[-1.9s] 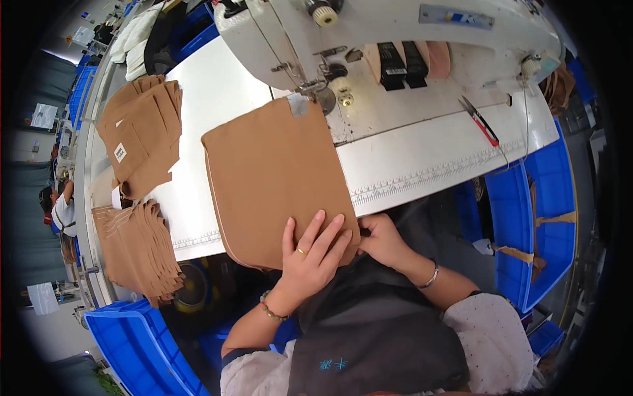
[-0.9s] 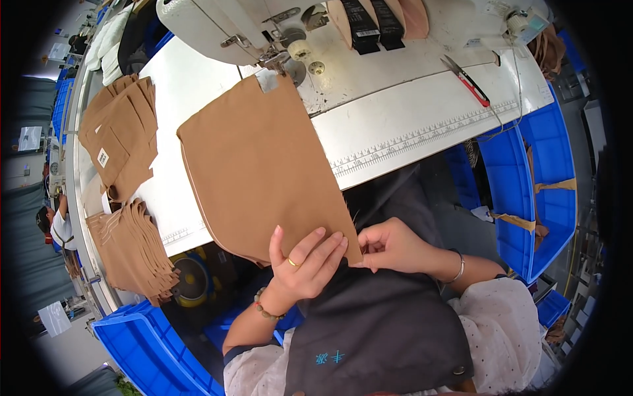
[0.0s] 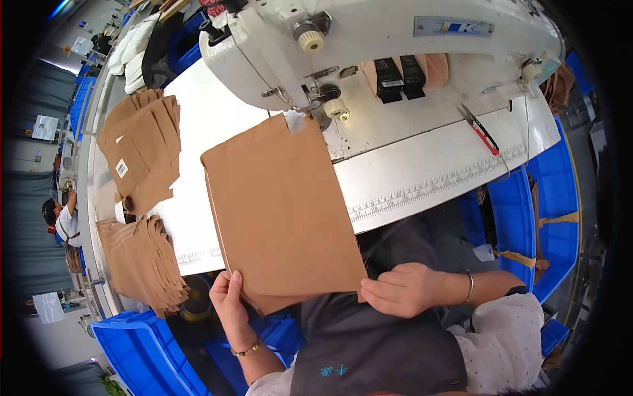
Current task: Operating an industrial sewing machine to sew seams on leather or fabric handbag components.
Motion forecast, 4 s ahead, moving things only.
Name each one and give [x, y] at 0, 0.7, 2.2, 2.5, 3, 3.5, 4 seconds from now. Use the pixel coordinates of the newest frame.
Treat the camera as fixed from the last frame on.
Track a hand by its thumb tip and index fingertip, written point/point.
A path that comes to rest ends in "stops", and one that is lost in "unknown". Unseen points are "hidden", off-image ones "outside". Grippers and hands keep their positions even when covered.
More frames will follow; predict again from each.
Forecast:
brown fabric bag lining: [279, 207] [276, 205] [256, 158] [251, 153] [244, 143] [237, 139] [229, 129]
left hand: [235, 272]/[242, 277] [231, 252]/[231, 261] [213, 164]/[208, 176] [212, 152]/[200, 153] [296, 168]/[310, 150] [297, 167]/[315, 148] [288, 141]/[301, 130]
right hand: [367, 295]/[372, 288] [363, 271]/[371, 263] [332, 164]/[333, 163] [325, 149]/[326, 151] [340, 152]/[333, 146] [342, 159]/[337, 154] [343, 144]/[352, 139]

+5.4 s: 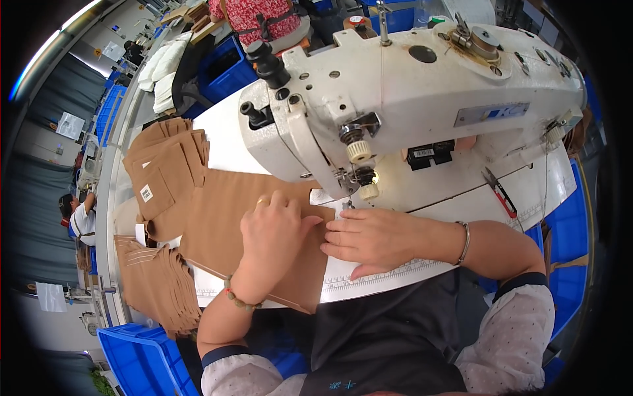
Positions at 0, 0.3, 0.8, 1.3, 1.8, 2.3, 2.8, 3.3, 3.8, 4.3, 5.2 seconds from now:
brown fabric bag lining: [247, 236] [253, 238] [277, 241] [276, 242] [276, 238] [278, 238] [276, 234] [279, 239] [279, 239] [280, 236] [275, 218]
left hand: [309, 220]/[292, 205] [317, 212]/[313, 207] [329, 190]/[315, 194] [333, 189]/[320, 186] [330, 186]/[326, 167] [329, 185]/[323, 167] [357, 289]/[348, 267] [348, 289]/[345, 289] [347, 289]/[346, 287] [349, 290]/[346, 286] [344, 242]/[341, 211]
right hand: [354, 275]/[328, 247] [351, 261]/[339, 246] [357, 247]/[353, 239] [359, 246]/[357, 240] [360, 240]/[354, 234] [360, 237]/[357, 231] [369, 286]/[360, 280] [369, 286]/[364, 281] [372, 288]/[366, 282] [373, 290]/[374, 286] [373, 260]/[374, 255]

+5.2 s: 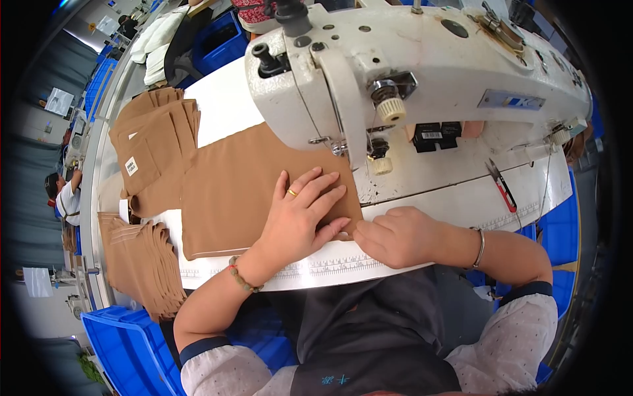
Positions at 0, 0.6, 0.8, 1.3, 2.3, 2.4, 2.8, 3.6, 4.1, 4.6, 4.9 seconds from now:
brown fabric bag lining: [269, 193] [249, 159] [245, 156] [247, 154] [245, 154] [246, 154] [247, 155] [245, 145] [245, 142] [228, 165] [250, 247]
left hand: [342, 223]/[340, 190] [330, 176]/[322, 155] [329, 170]/[321, 153] [329, 190]/[338, 182] [327, 202]/[338, 181] [328, 199]/[339, 178] [328, 201]/[338, 187] [326, 170]/[333, 159] [324, 173]/[333, 160] [269, 190]/[256, 191] [202, 231]/[180, 242]
right hand: [371, 243]/[373, 238] [360, 194]/[362, 191] [359, 185]/[359, 180] [356, 183]/[359, 182] [368, 194]/[358, 188] [368, 194]/[359, 189] [369, 194]/[362, 189] [355, 173]/[363, 174] [363, 173]/[360, 166] [360, 204]/[345, 190] [300, 250]/[305, 192]

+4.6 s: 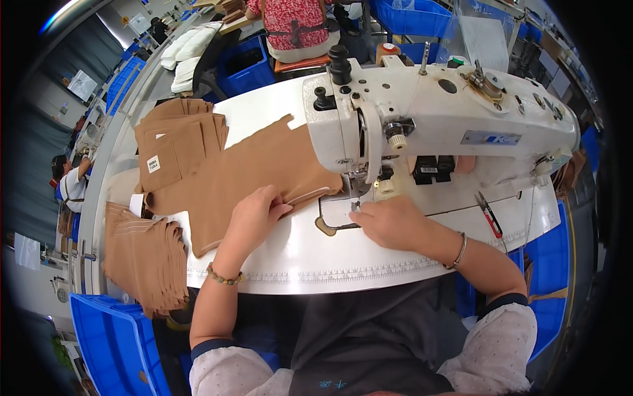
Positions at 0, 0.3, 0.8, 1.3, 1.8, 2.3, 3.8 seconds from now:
brown fabric bag lining: [252, 178] [271, 245] [309, 273] [318, 289] [324, 301] [266, 310] [287, 221]
left hand: [286, 206]/[274, 205] [231, 225]/[211, 231] [284, 265]/[262, 244] [302, 267]/[296, 261] [300, 265]/[300, 263] [249, 275]/[252, 272] [326, 180]/[330, 169]
right hand: [363, 227]/[352, 213] [312, 255]/[322, 205] [365, 300]/[353, 283] [344, 268]/[356, 238] [352, 278]/[353, 273] [310, 329]/[295, 317] [360, 239]/[366, 239]

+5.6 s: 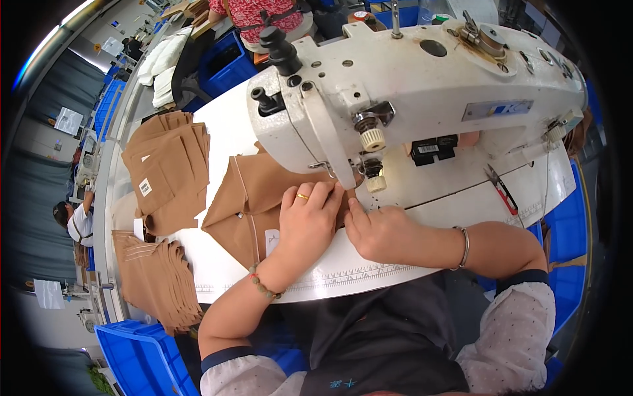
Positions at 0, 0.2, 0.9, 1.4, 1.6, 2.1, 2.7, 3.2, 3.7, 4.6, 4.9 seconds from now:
brown fabric bag lining: [269, 206] [266, 198] [261, 186] [258, 186] [271, 183] [198, 165] [241, 198] [291, 276] [299, 293] [283, 297] [183, 304]
left hand: [330, 209]/[339, 185] [324, 192]/[334, 176] [326, 175]/[321, 176] [327, 170]/[322, 166] [266, 134]/[264, 129] [190, 179]/[177, 174] [259, 202]/[254, 199] [223, 244]/[224, 249] [239, 266]/[236, 258] [222, 249]/[226, 249] [150, 220]/[151, 219]
right hand: [362, 228]/[356, 213] [357, 215]/[358, 207] [355, 208]/[358, 204] [356, 208]/[359, 204] [361, 206]/[358, 195] [363, 208]/[351, 189] [360, 204]/[349, 188] [271, 261]/[286, 237] [307, 255]/[319, 253] [308, 312]/[285, 306] [255, 305]/[236, 292]

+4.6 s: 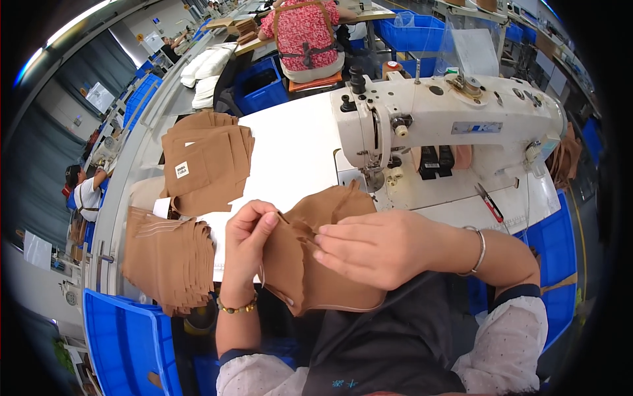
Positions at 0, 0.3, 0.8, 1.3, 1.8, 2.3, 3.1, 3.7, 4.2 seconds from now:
brown fabric bag lining: [321, 252] [235, 243] [315, 220] [318, 214] [318, 212] [311, 208] [303, 200] [300, 189] [299, 189]
left hand: [272, 213]/[274, 214] [224, 169]/[224, 169] [356, 188]/[351, 185] [351, 183]/[350, 173] [353, 181]/[353, 171] [356, 207]/[360, 188] [354, 199]/[361, 186] [355, 182]/[349, 182] [350, 185]/[348, 185]
right hand: [345, 261]/[329, 250] [302, 251]/[291, 234] [372, 240]/[377, 237] [374, 237]/[376, 230] [375, 232]/[377, 226] [374, 233]/[376, 227] [373, 219]/[371, 206] [374, 214]/[376, 209] [376, 214]/[377, 210]

